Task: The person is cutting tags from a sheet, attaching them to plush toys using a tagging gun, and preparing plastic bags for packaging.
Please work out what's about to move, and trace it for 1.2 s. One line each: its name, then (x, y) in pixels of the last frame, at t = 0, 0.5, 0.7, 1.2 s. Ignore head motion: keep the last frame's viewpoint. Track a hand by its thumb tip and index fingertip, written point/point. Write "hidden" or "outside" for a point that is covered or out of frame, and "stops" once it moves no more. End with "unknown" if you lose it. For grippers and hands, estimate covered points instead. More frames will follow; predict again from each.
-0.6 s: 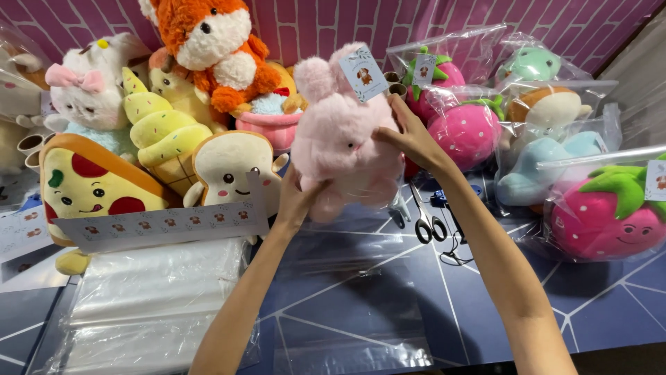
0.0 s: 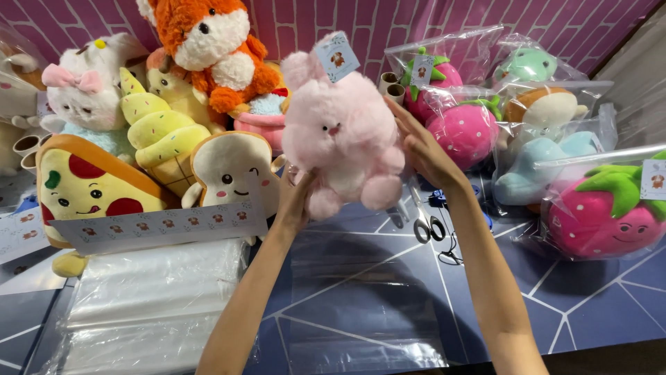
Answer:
pink plush bunny with tag: (341, 135) (352, 169) (350, 187) (339, 191)
clear plastic bag: (364, 292) (368, 275) (353, 264) (345, 261)
left hand: (320, 164)/(303, 141) (318, 157)/(311, 132) (320, 151)/(314, 143) (308, 160)/(304, 156)
right hand: (409, 139)/(385, 97) (391, 136)/(384, 120) (382, 136)/(380, 128) (400, 144)/(400, 142)

